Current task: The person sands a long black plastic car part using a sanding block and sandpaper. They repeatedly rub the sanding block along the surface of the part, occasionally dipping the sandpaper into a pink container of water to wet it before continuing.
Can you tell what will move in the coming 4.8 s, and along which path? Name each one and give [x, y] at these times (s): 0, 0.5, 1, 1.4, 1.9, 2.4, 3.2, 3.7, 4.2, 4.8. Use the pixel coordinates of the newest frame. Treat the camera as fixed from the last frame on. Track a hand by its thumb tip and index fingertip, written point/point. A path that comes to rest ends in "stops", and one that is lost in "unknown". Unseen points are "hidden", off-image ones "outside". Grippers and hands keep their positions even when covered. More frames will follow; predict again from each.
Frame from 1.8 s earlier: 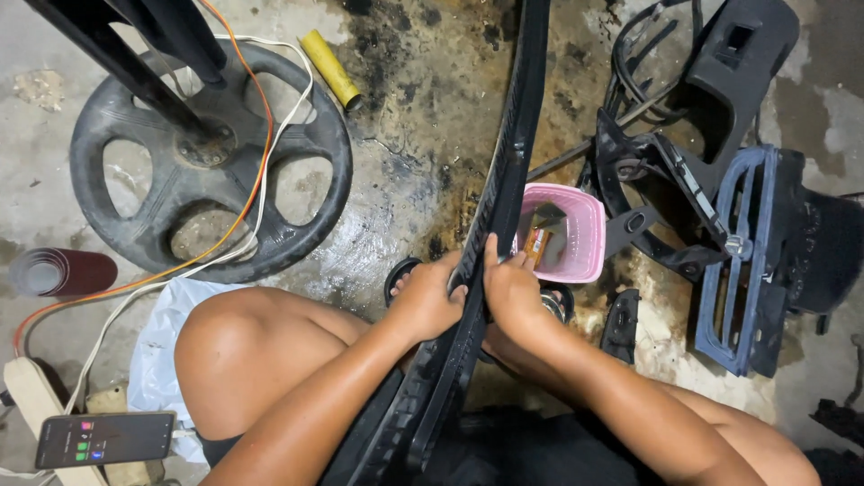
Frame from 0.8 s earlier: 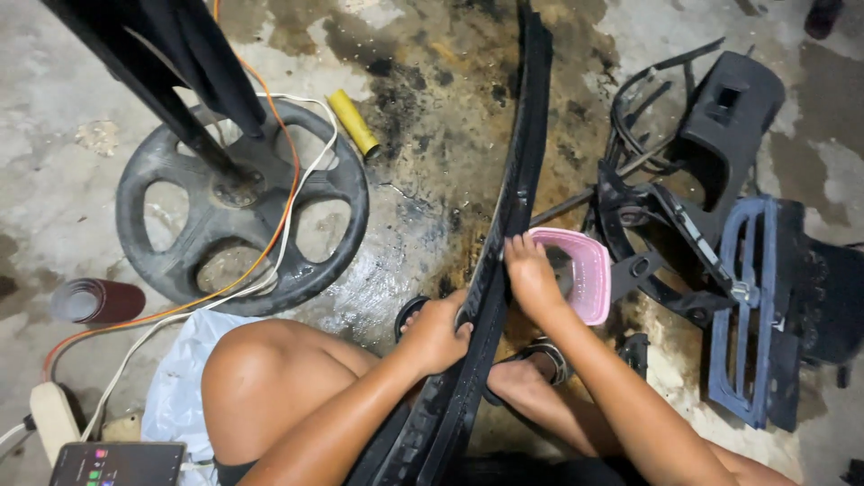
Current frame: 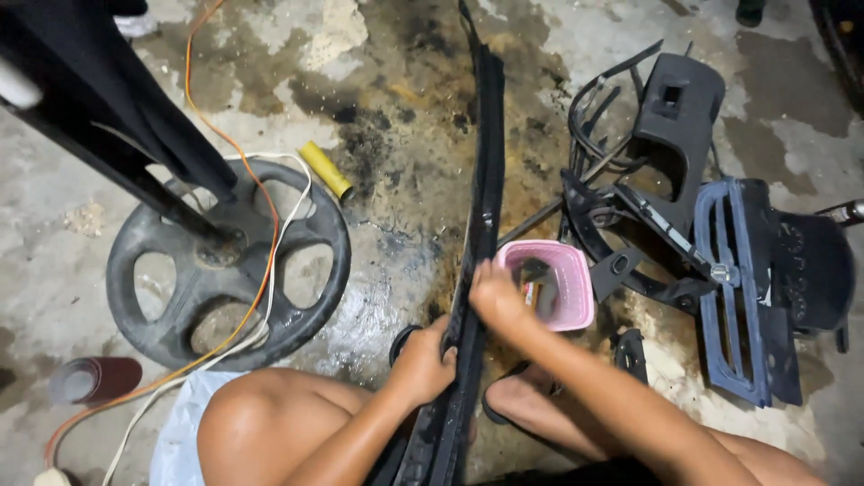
small piece of maroon sandpaper: hidden [532, 344] [519, 359] [512, 359] [522, 375] [516, 377] [507, 367] [504, 353] [508, 360] [516, 371]
left hand: [448, 348]/[461, 322] [453, 346]/[464, 318] [492, 340]/[489, 303] [496, 348]/[507, 330] [508, 366]/[516, 359] [501, 366]/[506, 355] [500, 360]/[501, 345] [494, 352]/[495, 335] [495, 357]/[481, 357] [514, 375]/[498, 368]
right hand: [483, 282]/[482, 274] [543, 346]/[527, 328] [525, 351]/[512, 341] [530, 367]/[510, 339] [531, 362]/[513, 351] [522, 362]/[521, 355] [512, 367]/[520, 358] [507, 374]/[504, 352] [515, 370]/[508, 350] [525, 368]/[539, 371]

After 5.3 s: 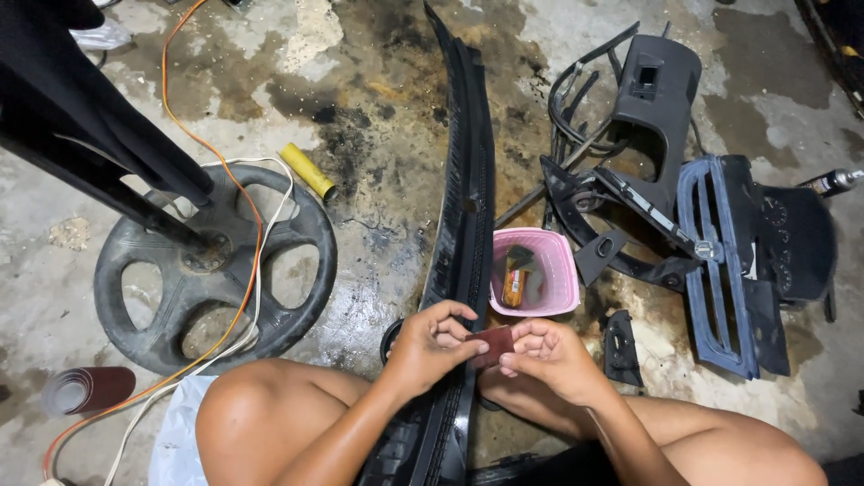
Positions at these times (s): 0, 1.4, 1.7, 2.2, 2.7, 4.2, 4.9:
long black plastic car cowl panel: [463, 244] [463, 244] [463, 244] [463, 244] [463, 244] [468, 222] [463, 232]
small piece of maroon sandpaper: [491, 346] [506, 363] [495, 366] [496, 345] [496, 343] [470, 313] [472, 293]
left hand: [485, 347]/[475, 322] [493, 356]/[498, 355] [486, 349]/[492, 345] [480, 350]/[484, 345] [481, 359]/[482, 339] [431, 329]/[446, 294] [432, 332]/[441, 294]
right hand: [504, 363]/[509, 343] [494, 378]/[496, 375] [493, 362]/[484, 358] [500, 346]/[489, 337] [495, 351]/[489, 334] [460, 314]/[467, 316] [463, 290]/[471, 294]

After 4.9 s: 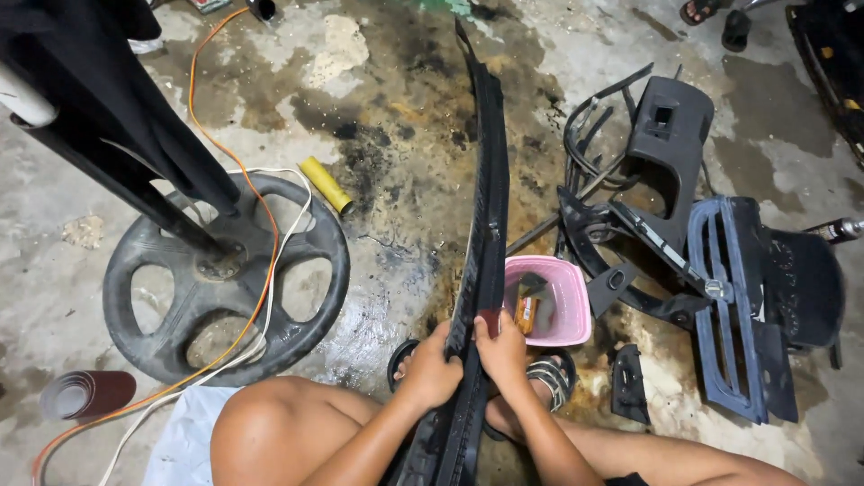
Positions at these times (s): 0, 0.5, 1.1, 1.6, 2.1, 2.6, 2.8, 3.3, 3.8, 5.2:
long black plastic car cowl panel: [485, 259] [480, 258] [480, 263] [482, 256] [481, 244] [480, 240] [485, 237] [479, 234] [486, 237] [479, 250]
small piece of maroon sandpaper: [489, 321] [492, 253] [497, 246] [493, 297] [494, 256] [492, 240] [491, 266] [489, 243] [489, 279] [491, 269]
right hand: [480, 317]/[487, 322] [483, 254]/[489, 258] [486, 247]/[492, 252] [484, 291]/[492, 296] [485, 255]/[490, 263] [482, 240]/[488, 249] [482, 263]/[488, 274] [479, 243]/[486, 250] [484, 276]/[495, 276] [486, 269]/[493, 271]

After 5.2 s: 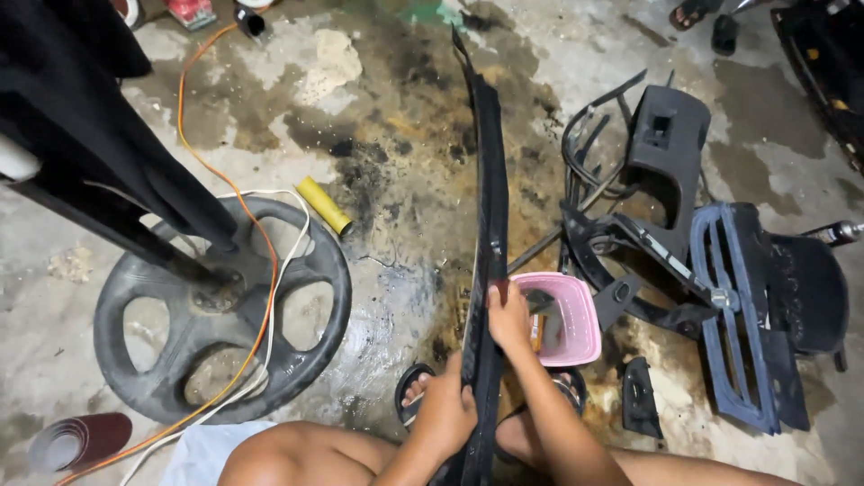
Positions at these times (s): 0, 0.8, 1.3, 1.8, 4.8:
small piece of maroon sandpaper: [499, 290] [495, 271] [493, 264] [499, 272] [494, 257]
left hand: [465, 390]/[465, 351] [461, 392]/[459, 353] [462, 398]/[469, 359] [465, 399]/[473, 360] [515, 366]/[474, 319]
right hand: [494, 291]/[501, 292] [489, 275]/[501, 286] [488, 267]/[495, 275] [492, 273]/[503, 285] [488, 262]/[498, 270]

